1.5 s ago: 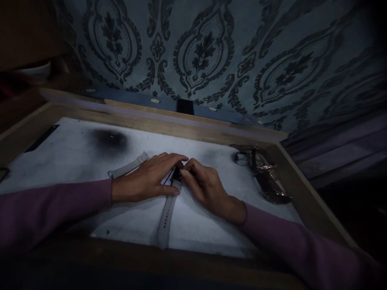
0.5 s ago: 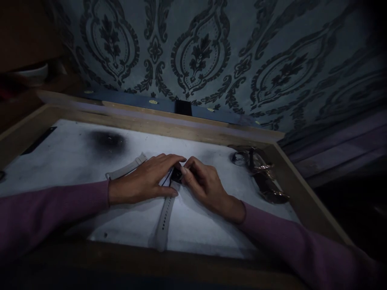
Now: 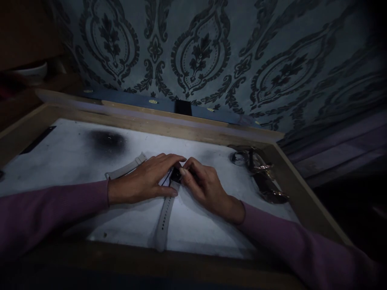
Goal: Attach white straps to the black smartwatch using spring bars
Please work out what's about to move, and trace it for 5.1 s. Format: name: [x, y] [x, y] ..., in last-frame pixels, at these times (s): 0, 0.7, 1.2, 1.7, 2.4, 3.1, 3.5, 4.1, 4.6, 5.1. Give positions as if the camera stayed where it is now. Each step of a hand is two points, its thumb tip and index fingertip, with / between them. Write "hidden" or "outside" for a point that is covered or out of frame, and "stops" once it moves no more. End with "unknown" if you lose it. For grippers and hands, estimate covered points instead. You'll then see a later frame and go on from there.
white strap with holes: [165, 217] [164, 217] [164, 217] [164, 217] [163, 217] [183, 177] [181, 164] [166, 187] [156, 138] [151, 149]
small metal spring bar tool: [183, 169] [183, 169] [182, 169] [182, 170] [181, 169] hidden hidden [190, 165] [192, 164] [196, 157]
left hand: [179, 193]/[191, 164] [179, 194]/[191, 164] [179, 193]/[190, 165] [180, 194]/[191, 165] [180, 193]/[190, 166] [169, 185]/[182, 184] [179, 181]/[184, 184] [170, 190]/[173, 196] [147, 155]/[140, 160] [137, 155]/[137, 159]
right hand: [181, 170]/[184, 178] [181, 168]/[184, 176] [180, 169]/[184, 176] [180, 170]/[182, 175] [180, 169]/[181, 176] [186, 159]/[189, 170] [187, 159]/[189, 170] [185, 160]/[188, 171] [190, 154]/[188, 166] [193, 149]/[193, 157]

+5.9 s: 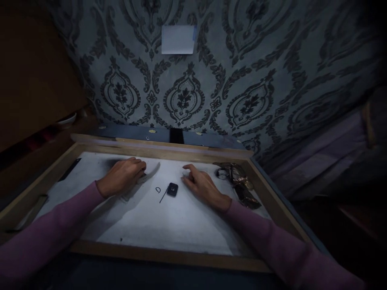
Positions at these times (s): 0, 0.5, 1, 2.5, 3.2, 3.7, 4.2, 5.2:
black smartwatch body: [172, 189] [172, 189] [171, 191] [195, 168] [185, 188] [188, 181] [177, 183] [190, 186]
white strap with holes: [151, 172] [157, 178] [158, 177] [161, 178] [173, 182] [174, 179] [165, 170] [166, 183]
small metal spring bar tool: [184, 175] [176, 177] stops
left hand: [143, 169]/[142, 173] [140, 166]/[142, 171] [150, 182]/[149, 183] [153, 182]/[152, 183] [170, 178]/[173, 182] [179, 187]/[181, 172] [168, 169]/[163, 181] [171, 185]/[161, 193]
right hand: [184, 178]/[181, 170] [179, 186]/[175, 182] [173, 196]/[165, 189] [194, 164]/[194, 165] [175, 173]/[179, 186] [174, 175]/[178, 183] [173, 190]/[169, 176] [185, 164]/[179, 182]

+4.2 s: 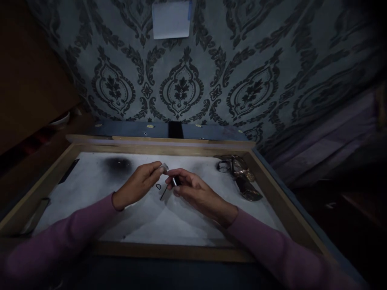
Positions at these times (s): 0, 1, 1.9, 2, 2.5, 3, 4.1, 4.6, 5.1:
black smartwatch body: [176, 181] [189, 183] [177, 185] [178, 184] [179, 188] [179, 190] [175, 191] [176, 191] [176, 194]
white strap with holes: [163, 168] [165, 181] [166, 178] [166, 179] [167, 183] [168, 185] [172, 192] stops
left hand: [166, 168]/[162, 180] [170, 183]/[160, 192] [166, 181]/[164, 190] [167, 182]/[163, 190] [168, 186]/[162, 194] [168, 188]/[161, 196] [162, 190]/[166, 194] [158, 190]/[164, 195] [162, 193]/[165, 199]
right hand: [172, 189]/[167, 174] [183, 161]/[178, 180] [177, 162]/[171, 194] [178, 163]/[174, 195] [179, 168]/[174, 197] [177, 172]/[173, 197] [174, 179]/[178, 199] [175, 182]/[180, 200] [175, 183]/[178, 203]

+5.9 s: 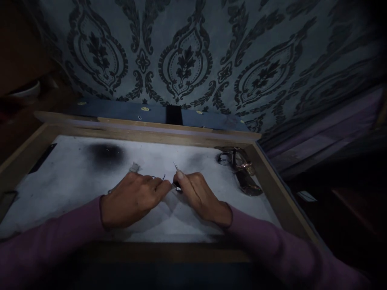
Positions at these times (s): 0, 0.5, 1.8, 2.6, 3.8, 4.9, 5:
black smartwatch body: [178, 187] [180, 186] [163, 170] [170, 169] [172, 161] [175, 167] [174, 168]
white strap with holes: [172, 186] [162, 181] [179, 201] [187, 203] [186, 204] [191, 197] [193, 199]
white strap with buckle: [129, 173] [129, 173] [129, 173] [129, 173] [146, 157] [146, 151] [155, 165]
left hand: [158, 184]/[162, 192] [163, 179]/[156, 183] [163, 171]/[167, 174] [134, 164]/[130, 163] [156, 162]/[150, 165] [154, 155]/[155, 156] [158, 170]/[162, 167]
right hand: [176, 172]/[182, 196] [176, 164]/[178, 196] [171, 177]/[158, 165] [166, 166]/[162, 177] [168, 163]/[164, 167] [173, 158]/[170, 170] [171, 160]/[170, 173]

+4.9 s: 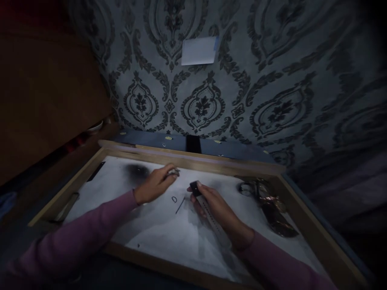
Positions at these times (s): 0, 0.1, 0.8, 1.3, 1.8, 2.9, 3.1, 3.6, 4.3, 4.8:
white strap with holes: [210, 219] [212, 221] [214, 225] [217, 230] [209, 225] [190, 223] [189, 222] [188, 222] [187, 220] [191, 226]
white strap with buckle: [173, 172] [179, 184] [177, 182] [183, 193] [185, 190] [183, 186] [183, 187] [185, 190] [185, 193] [186, 194]
left hand: [178, 176]/[179, 178] [181, 189]/[184, 187] [182, 184]/[177, 193] [185, 196]/[185, 196] [185, 191]/[183, 200] [183, 189]/[181, 196] [184, 189]/[181, 196] [184, 194]/[181, 194] [183, 195]/[181, 195] [184, 196]/[183, 197]
right hand: [194, 180]/[191, 191] [192, 182]/[191, 195] [195, 180]/[184, 193] [198, 179]/[195, 202] [198, 182]/[193, 196] [198, 188]/[188, 186] [197, 189]/[189, 186] [195, 190]/[187, 187] [193, 194]/[185, 189] [192, 199]/[190, 199]

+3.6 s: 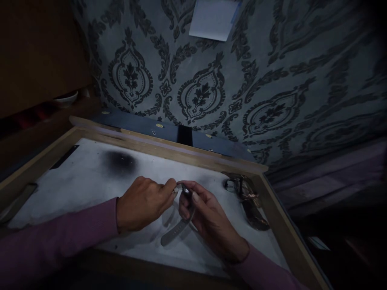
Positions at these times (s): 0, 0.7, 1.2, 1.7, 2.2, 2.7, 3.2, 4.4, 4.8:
black smartwatch body: [187, 193] [187, 195] [189, 195] [190, 198] [190, 201] [189, 199] [191, 200] [187, 199] [187, 199]
white strap with holes: [178, 228] [178, 224] [181, 231] [196, 241] [198, 243] [202, 246] [204, 248] [198, 243] [198, 243]
white strap with buckle: [176, 188] [176, 191] [177, 193] [179, 197] [179, 200] [179, 197] [177, 194] [178, 197] [178, 197]
left hand: [174, 192]/[171, 191] [173, 192]/[170, 192] [174, 194]/[173, 194] [175, 198]/[174, 196] [172, 199]/[173, 201] [173, 197]/[172, 198] stops
right hand: [191, 191]/[179, 185] [187, 195]/[177, 187] [184, 200]/[180, 198] [187, 202]/[178, 199] [189, 197]/[189, 210] [191, 188]/[188, 209] [193, 182]/[185, 207] [189, 189]/[188, 208] [188, 190]/[187, 208]

